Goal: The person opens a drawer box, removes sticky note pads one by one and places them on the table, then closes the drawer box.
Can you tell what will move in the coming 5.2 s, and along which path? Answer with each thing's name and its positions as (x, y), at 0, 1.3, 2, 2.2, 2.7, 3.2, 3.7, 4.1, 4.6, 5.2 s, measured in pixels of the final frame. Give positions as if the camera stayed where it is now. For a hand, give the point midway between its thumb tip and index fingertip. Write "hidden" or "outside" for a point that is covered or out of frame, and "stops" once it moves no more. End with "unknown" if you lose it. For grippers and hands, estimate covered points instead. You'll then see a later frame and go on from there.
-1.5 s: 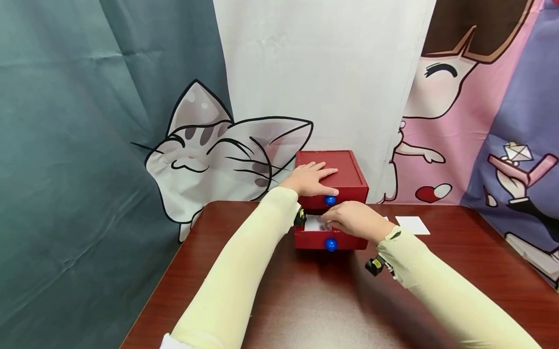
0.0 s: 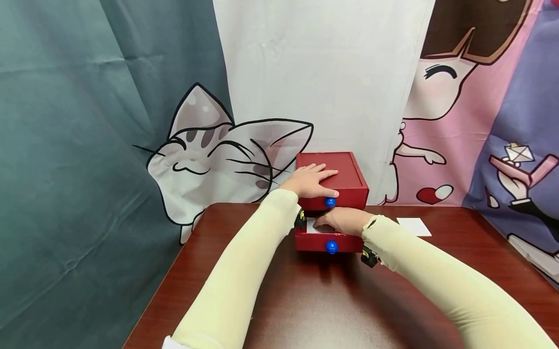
pale blue-white sticky note pad: (318, 227) (334, 222) (367, 210) (381, 211) (393, 235) (391, 247) (390, 256) (391, 256) (388, 256) (391, 260)
right hand: (321, 234) (338, 224) (378, 209) (392, 209) (399, 233) (400, 250) (398, 268) (397, 267) (396, 267) (382, 242)

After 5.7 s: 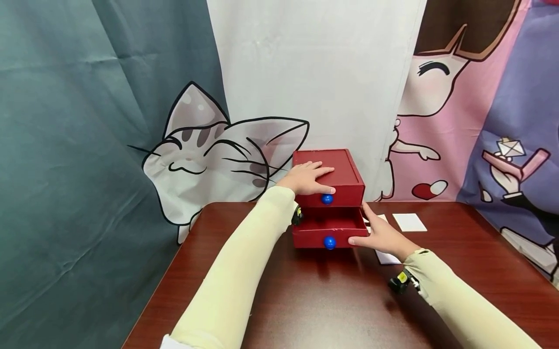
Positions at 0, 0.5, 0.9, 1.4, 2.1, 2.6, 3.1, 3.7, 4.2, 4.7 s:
red drawer with blue knob: (329, 238) (329, 231) (329, 229) (328, 224) (327, 217) stops
right hand: (352, 217) (348, 213) (347, 213) (346, 211) (344, 208) (345, 207) (350, 208) (351, 225) (329, 234) (323, 238)

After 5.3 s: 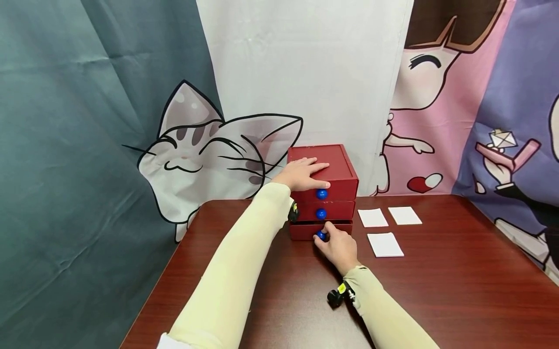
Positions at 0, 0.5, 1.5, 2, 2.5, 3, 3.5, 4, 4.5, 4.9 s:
red drawer with blue knob: (321, 233) (321, 239) (323, 248) stops
green sticky note pad with white back: hidden (323, 232) (323, 232) (323, 232) (320, 235) (321, 235) (322, 236) (324, 232) (331, 228) (348, 221)
right hand: (319, 237) (319, 245) (321, 259) (321, 250) (325, 240) (325, 241) (323, 242) (330, 236) (339, 229) (357, 216)

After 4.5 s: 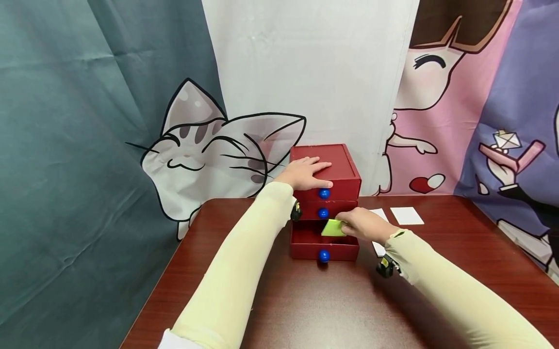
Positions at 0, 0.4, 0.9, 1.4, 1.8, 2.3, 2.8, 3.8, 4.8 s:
green sticky note pad with white back: (335, 228) (352, 220) (396, 221) (414, 225) (419, 237) (420, 245) (419, 243) (424, 242) (424, 242)
right hand: (341, 228) (360, 216) (401, 218) (425, 228) (430, 245) (427, 257) (426, 254) (363, 221) (342, 225)

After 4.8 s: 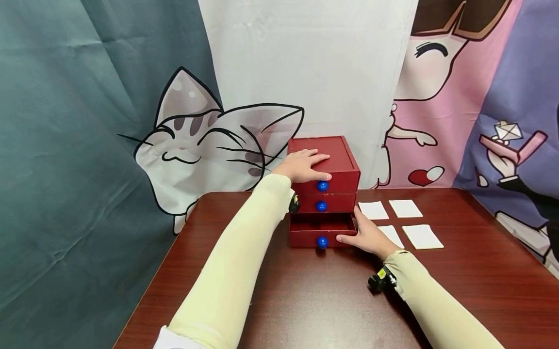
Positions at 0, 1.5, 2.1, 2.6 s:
red drawer with blue knob: (323, 237) (322, 222) stops

